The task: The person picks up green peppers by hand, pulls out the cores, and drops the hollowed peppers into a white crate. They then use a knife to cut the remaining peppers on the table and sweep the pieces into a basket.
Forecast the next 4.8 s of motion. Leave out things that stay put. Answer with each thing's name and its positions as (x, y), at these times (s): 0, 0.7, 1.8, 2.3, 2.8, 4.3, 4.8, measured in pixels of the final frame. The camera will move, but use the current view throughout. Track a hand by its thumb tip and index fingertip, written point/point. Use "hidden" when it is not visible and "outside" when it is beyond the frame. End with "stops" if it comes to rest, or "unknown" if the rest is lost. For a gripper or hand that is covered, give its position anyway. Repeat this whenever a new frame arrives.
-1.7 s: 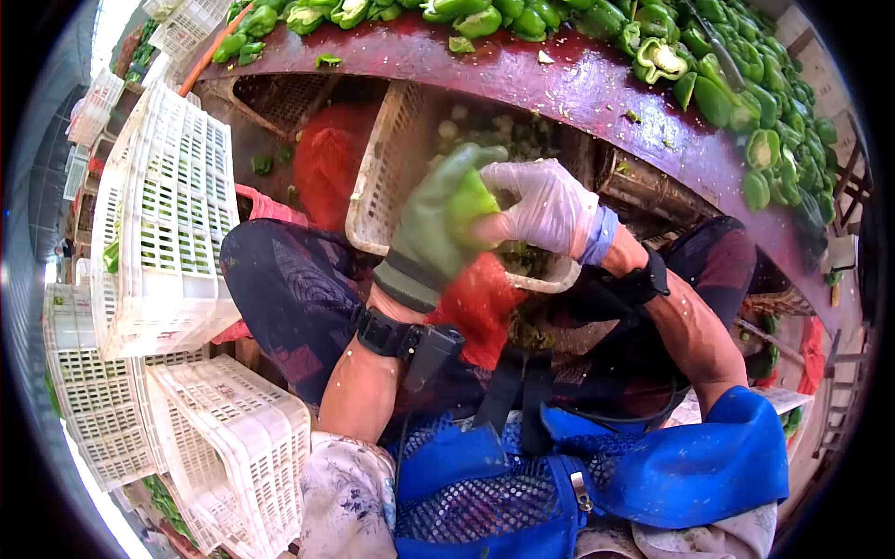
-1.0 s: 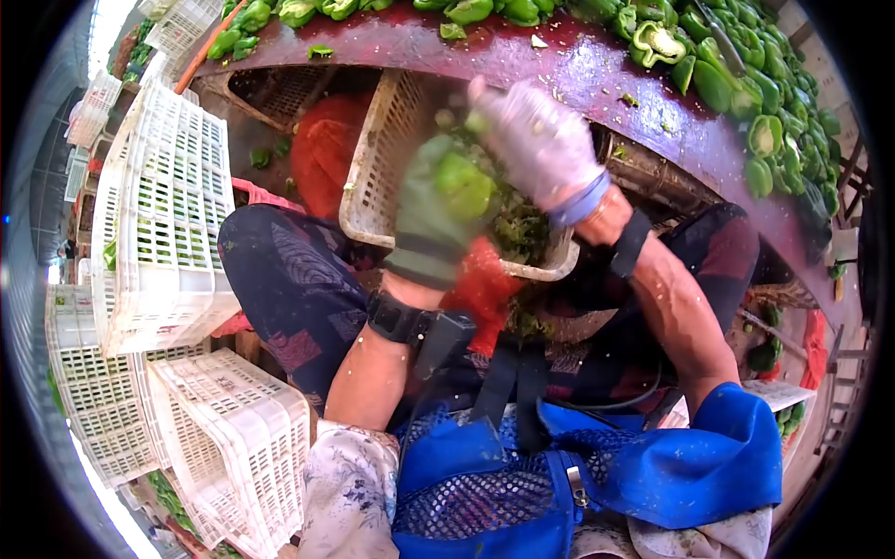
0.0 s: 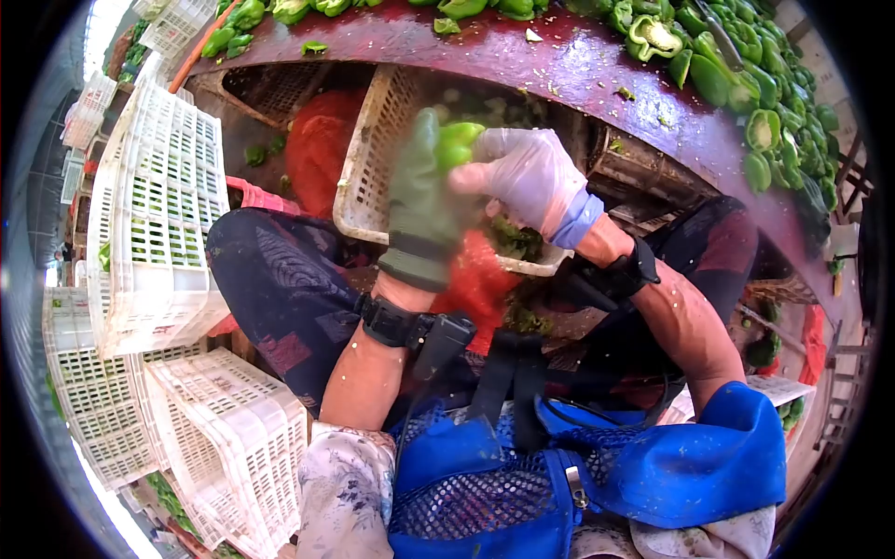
cleaver with wooden handle: (715, 31) outside (402, 256) (445, 156) (655, 0) (631, 65) (631, 65)
light green bell pepper: (459, 148) (470, 129) (417, 131) (438, 105) (438, 153) (465, 156) (492, 128)
left hand: (419, 123)/(463, 131) (416, 106)/(468, 96) (360, 170)/(396, 165) (372, 148)/(417, 141) (358, 95)/(432, 113) (397, 116)/(453, 63) (406, 123)/(456, 93)
right hand: (453, 177)/(461, 174) (692, 13)/(702, 12) (544, 235)/(553, 203) (570, 161)/(582, 141) (659, 46)/(680, 52) (513, 153)/(516, 136) (553, 98)/(555, 68)

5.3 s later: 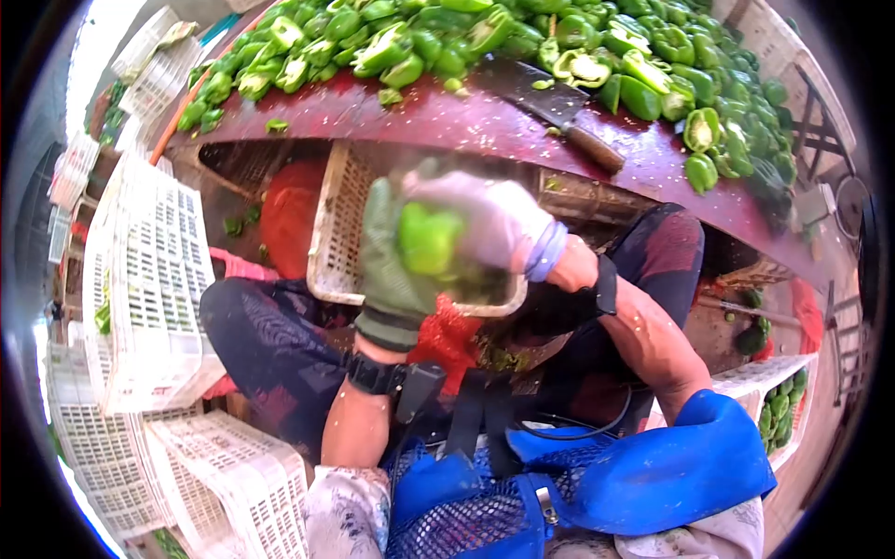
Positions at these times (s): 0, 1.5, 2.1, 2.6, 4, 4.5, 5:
cleaver with wooden handle: (548, 106) (548, 106) (550, 125) (655, 54) stops
large green pepper half: hidden (515, 33) (515, 33) (515, 33) (446, 2) outside (407, 167)
large green pepper half with core: hidden hidden hidden outside (496, 7) outside (482, 177)
left hand: (366, 189)/(425, 170) (184, 311)/(161, 287) (474, 104)/(467, 83) (510, 52)/(506, 42) (476, 17)/(463, 14) (494, 5)/outside (395, 164)/(426, 135)
right hand: (448, 232)/(410, 183) (591, 86)/(610, 42) (591, 112)/(587, 103) (579, 12)/outside (509, 3)/outside (492, 20)/outside (481, 191)/(463, 131)

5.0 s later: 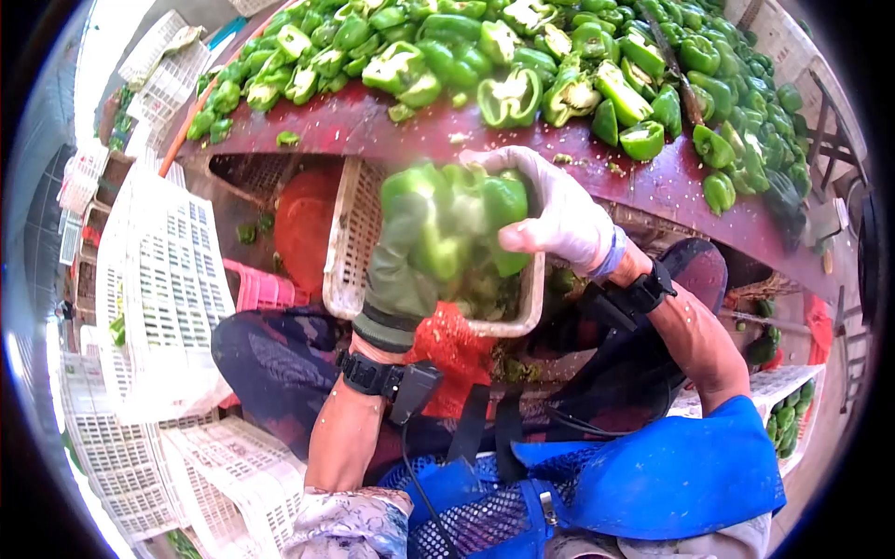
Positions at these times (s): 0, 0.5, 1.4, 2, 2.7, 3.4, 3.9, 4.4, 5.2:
large green pepper half: (424, 217) (405, 265) (429, 279) (420, 275) (445, 307) (406, 274) (413, 283) (405, 286) (404, 289)
large green pepper half with core: (501, 217) (485, 244) hidden hidden hidden (424, 228) (419, 235) (410, 233) (415, 240)
left hand: (411, 203)/(442, 167) (363, 238)/(409, 211) (411, 242)/(447, 214) (386, 244)/(433, 214) (414, 250)/(454, 230) (361, 244)/(397, 201) (378, 242)/(418, 202) (371, 248)/(397, 199) (374, 245)/(398, 206)
right hand: (499, 230)/(480, 161) (504, 252)/(469, 201) (452, 249)/(452, 223) (475, 204)/(458, 183) (459, 266)/(458, 254) (469, 219)/(457, 189) (436, 266)/(445, 261) (444, 244)/(439, 240) (458, 241)/(451, 210)

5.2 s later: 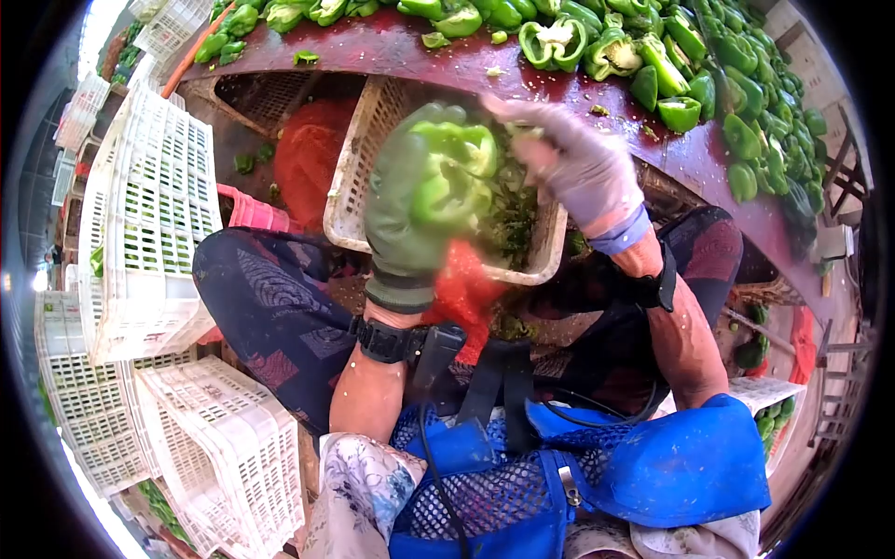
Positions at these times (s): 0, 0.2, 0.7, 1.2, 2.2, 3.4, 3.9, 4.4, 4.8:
large green pepper half: (450, 189) (458, 178) (374, 118) (475, 212) hidden hidden hidden hidden hidden
large green pepper half with core: (459, 145) (475, 151) (382, 82) hidden hidden hidden hidden hidden hidden
lobed green pepper half: (552, 43) (552, 43) (552, 43) (552, 43) (539, 43) (466, 159) (443, 153) (466, 194) (469, 225)
left hand: (410, 146)/(439, 112) (455, 155)/(474, 124) (349, 121)/(343, 75) (288, 164)/(230, 93) (454, 92)/(454, 81) (461, 133)/(461, 121) (411, 121)/(437, 103) (480, 168)/(480, 142) (491, 212)/(488, 179)
right hand: (502, 159)/(497, 125) (484, 192)/(486, 163) (571, 100)/(538, 98) (538, 99)/(482, 107) (562, 57)/(571, 64) (468, 121)/(463, 115) (469, 142)/(457, 125) (464, 218)/(471, 201) (468, 238)/(483, 233)

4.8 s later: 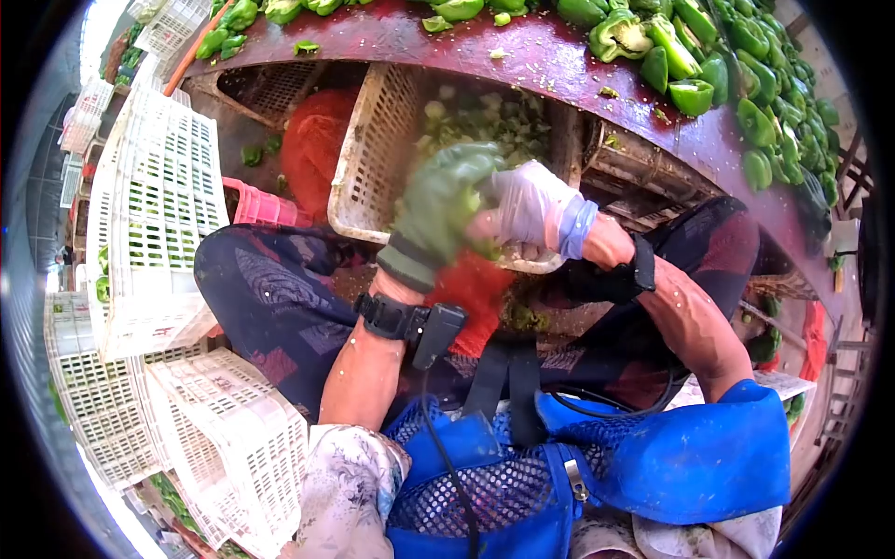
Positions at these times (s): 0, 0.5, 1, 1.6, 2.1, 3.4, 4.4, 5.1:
lobed green pepper half: (473, 212) (472, 203) (486, 202) (490, 189) (487, 191) (461, 157) (456, 106) (55, 234)
left hand: (497, 198)/(493, 164) (469, 157)/(486, 149) (459, 142)/(499, 148) (463, 131)/(487, 134) (466, 139)/(484, 132) (389, 114)/(452, 91) (455, 57)/(451, 15) (150, 180)/(143, 160)
right hand: (472, 226)/(489, 220) (493, 226)/(481, 197) (488, 226)/(497, 205) (483, 203)/(497, 192) (491, 203)/(491, 187) (508, 153)/(496, 139) (578, 72)/(514, 79) (549, 99)/(524, 114)

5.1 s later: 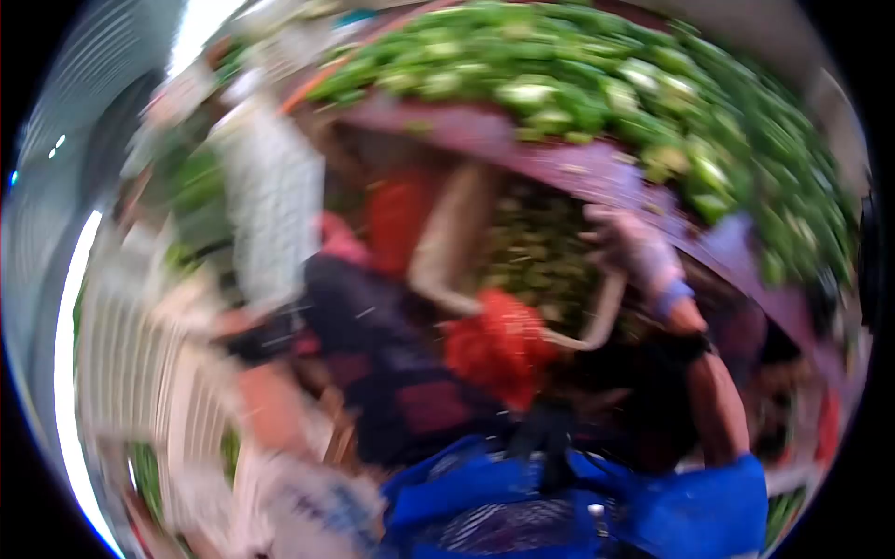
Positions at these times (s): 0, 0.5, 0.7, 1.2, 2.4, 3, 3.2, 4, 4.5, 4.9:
short green pepper half: (710, 203) (727, 201) (729, 201) (709, 198) (554, 240) (555, 244) (551, 275) hidden hidden hidden
dark green pepper wedge: (692, 187) (692, 187) (692, 187) (692, 187) (692, 187) (692, 187) (692, 187) (692, 187) (688, 177) (639, 182)
left hand: (300, 187)/(293, 167) (336, 136)/(342, 120) (548, 176)/(555, 166) (651, 202)/(673, 217) (535, 224)/(554, 212) (535, 226)/(564, 226) (540, 240)/(561, 240) (176, 175)/(163, 159) (566, 201)/(571, 203) (654, 192)/(651, 175)
right hand: (607, 211)/(588, 220) (722, 221)/(723, 202) (721, 213)/(729, 192) (694, 222)/(707, 201) (550, 266)/(563, 265) (549, 269)/(543, 249) (560, 255)/(558, 250) (685, 191)/(702, 203) (683, 180)/(698, 175) (634, 192)/(646, 156)

